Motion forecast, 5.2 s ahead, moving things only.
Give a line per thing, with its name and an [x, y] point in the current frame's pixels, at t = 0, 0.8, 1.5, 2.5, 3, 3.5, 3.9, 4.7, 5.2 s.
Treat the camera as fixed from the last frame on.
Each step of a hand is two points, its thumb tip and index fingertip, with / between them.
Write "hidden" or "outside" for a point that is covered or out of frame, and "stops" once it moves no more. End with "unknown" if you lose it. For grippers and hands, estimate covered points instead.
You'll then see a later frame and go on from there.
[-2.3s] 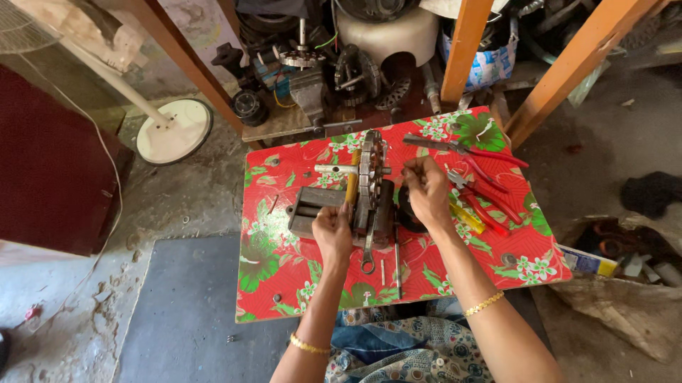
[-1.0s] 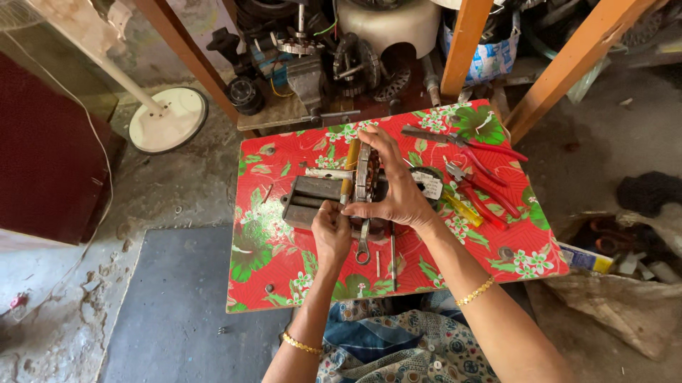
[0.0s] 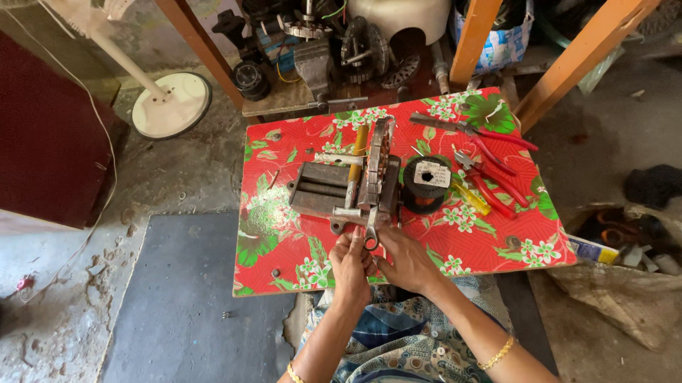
thin copper wire: hidden hidden hidden hidden hidden hidden hidden [411, 214] [430, 202]
left hand: [358, 231]/[359, 243] [370, 242]/[372, 253] [371, 239]/[371, 251] [374, 241]/[375, 252] [374, 235]/[367, 246] stops
right hand: [378, 257]/[376, 226] [395, 226]/[405, 220] [446, 154]/[466, 154] [439, 195]/[460, 177] [408, 216]/[420, 214] [414, 217]/[427, 195] [411, 217]/[423, 206] [432, 155]/[433, 154] [488, 138]/[487, 142]

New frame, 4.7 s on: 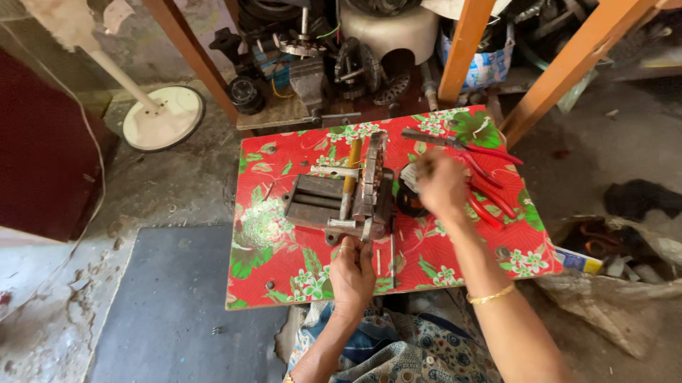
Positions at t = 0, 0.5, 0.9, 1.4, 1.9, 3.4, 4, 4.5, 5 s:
thin copper wire: [403, 220] [420, 208] [400, 211] [373, 216] [344, 221] [367, 186] [368, 183] [373, 187] [352, 174]
left hand: [367, 245]/[361, 253] [367, 243]/[361, 251] [360, 248]/[358, 255] [348, 268]/[343, 278] [331, 221]/[337, 223] [353, 196]/[348, 198] [345, 190]/[344, 197] [346, 190]/[348, 196] [317, 168]/[320, 177]
right hand: [421, 164]/[422, 163] [472, 146]/[471, 150] [480, 167]/[500, 161] [358, 241]/[354, 222] [356, 234]/[352, 224] [387, 179]/[394, 177] [388, 179]/[394, 178] [389, 178]/[394, 179] [384, 183]/[393, 181]

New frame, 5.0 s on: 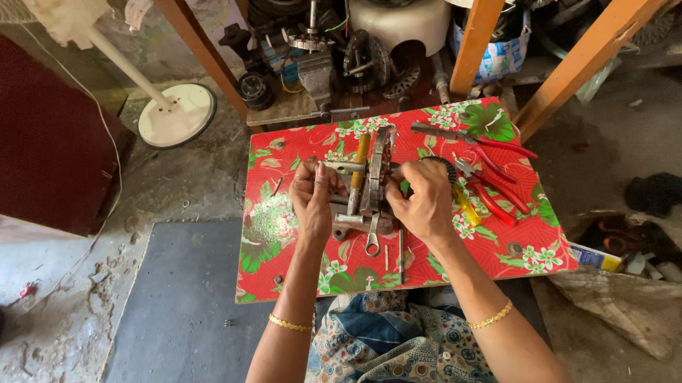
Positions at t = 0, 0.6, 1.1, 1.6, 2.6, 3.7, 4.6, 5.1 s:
thin copper wire: [357, 173] hidden hidden hidden hidden [340, 188] [373, 166] [376, 151]
left hand: [322, 168]/[325, 176] [354, 182]/[355, 190] [356, 181]/[356, 190] [360, 180]/[358, 189] [351, 189]/[351, 197] [330, 180]/[337, 185] [354, 155]/[351, 159] [355, 145]/[352, 153]
right hand: [390, 183]/[399, 181] [464, 175]/[485, 172] [348, 170]/[354, 129] [351, 158]/[356, 116] [380, 137]/[369, 110] [352, 201]/[347, 191] [387, 170]/[391, 168] [390, 161]/[390, 161]

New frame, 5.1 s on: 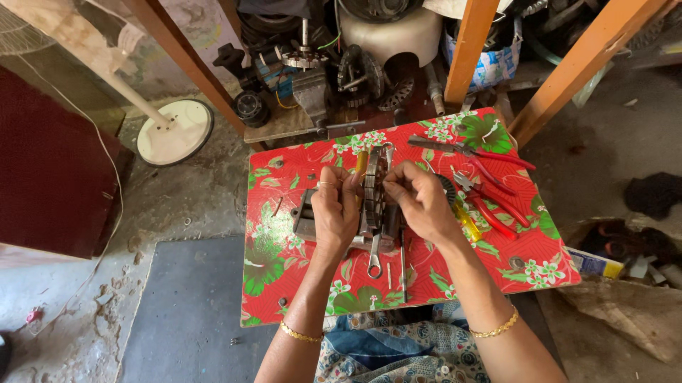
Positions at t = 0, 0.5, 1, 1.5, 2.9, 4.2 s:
thin copper wire: [372, 179] [371, 176] [368, 188] [349, 237] [371, 175] [350, 224]
left hand: [351, 174]/[349, 182] [350, 167]/[342, 175] [334, 201]/[330, 211] [346, 233]/[339, 238] [352, 168]/[348, 178] [349, 235]/[345, 241]
right hand: [387, 187]/[387, 188] [386, 184]/[389, 184] [395, 182]/[398, 181] [359, 242]/[350, 229] [385, 179]/[388, 180] [360, 234]/[354, 217]

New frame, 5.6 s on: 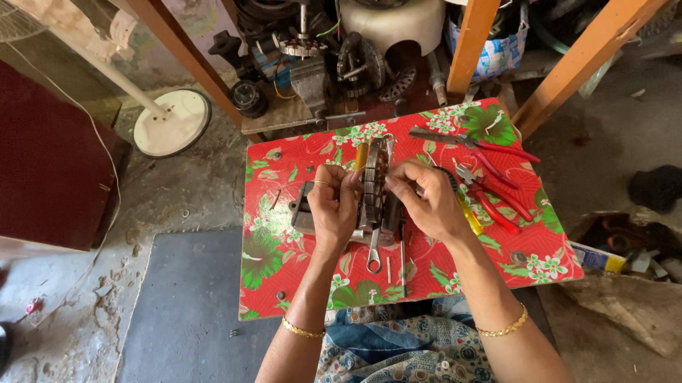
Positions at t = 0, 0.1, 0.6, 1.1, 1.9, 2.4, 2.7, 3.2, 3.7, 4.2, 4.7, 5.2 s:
thin copper wire: [373, 179] [372, 177] [365, 181] [363, 177] [351, 227] [357, 212] [370, 187] [371, 177] [371, 176] [362, 170] hidden hidden
left hand: [353, 172]/[348, 180] [353, 171]/[348, 179] [346, 171]/[344, 179] [341, 168]/[341, 180] [350, 230]/[342, 233] [349, 195]/[345, 199] [354, 179]/[347, 184] [349, 172]/[343, 182] [349, 170]/[348, 178] [335, 167]/[336, 182] [338, 206]/[337, 218] [342, 215]/[311, 200]
right hand: [388, 182]/[394, 186] [387, 180]/[394, 185] [379, 188]/[391, 187] [387, 181]/[394, 181] [355, 230]/[355, 219] [365, 220]/[370, 216] [381, 195]/[386, 196] [386, 179]/[394, 181] [387, 172]/[396, 175] [387, 175]/[392, 174] [402, 170]/[404, 167] [474, 182]/[501, 161]

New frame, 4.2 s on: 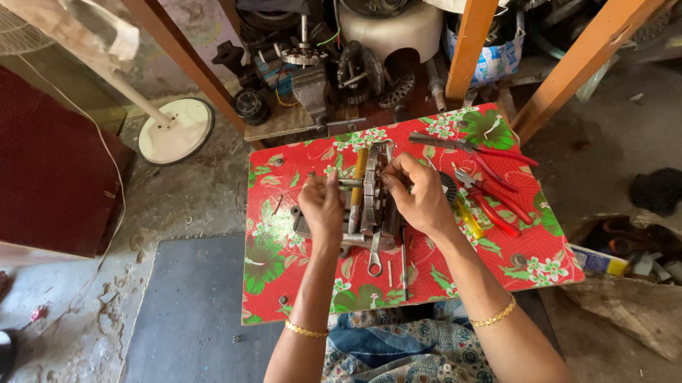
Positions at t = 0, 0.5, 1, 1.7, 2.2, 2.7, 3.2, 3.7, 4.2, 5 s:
red-handled side cutters: [488, 198] [488, 198] [479, 192] [407, 176] [393, 155] [400, 159] [416, 173] [410, 217] [423, 211] [413, 183]
round metal motor stator: [374, 185] [374, 185] [374, 185] [360, 185] [361, 181] [366, 182] [373, 183] [378, 177] [379, 177] [372, 181]
left hand: [334, 172]/[335, 187] [337, 211]/[337, 223] [341, 220]/[310, 205] [394, 207]/[377, 151] [394, 207]/[374, 151] [397, 210]/[369, 142] [402, 211]/[367, 137] [406, 218]/[371, 134] stops
right hand: [385, 179]/[390, 179] [400, 174]/[402, 171] [472, 186]/[499, 165] [424, 206]/[423, 157] [413, 191]/[403, 144] [416, 184]/[404, 140] [419, 196]/[426, 156] [409, 228]/[418, 217] [410, 223]/[412, 219] [408, 209]/[424, 174]

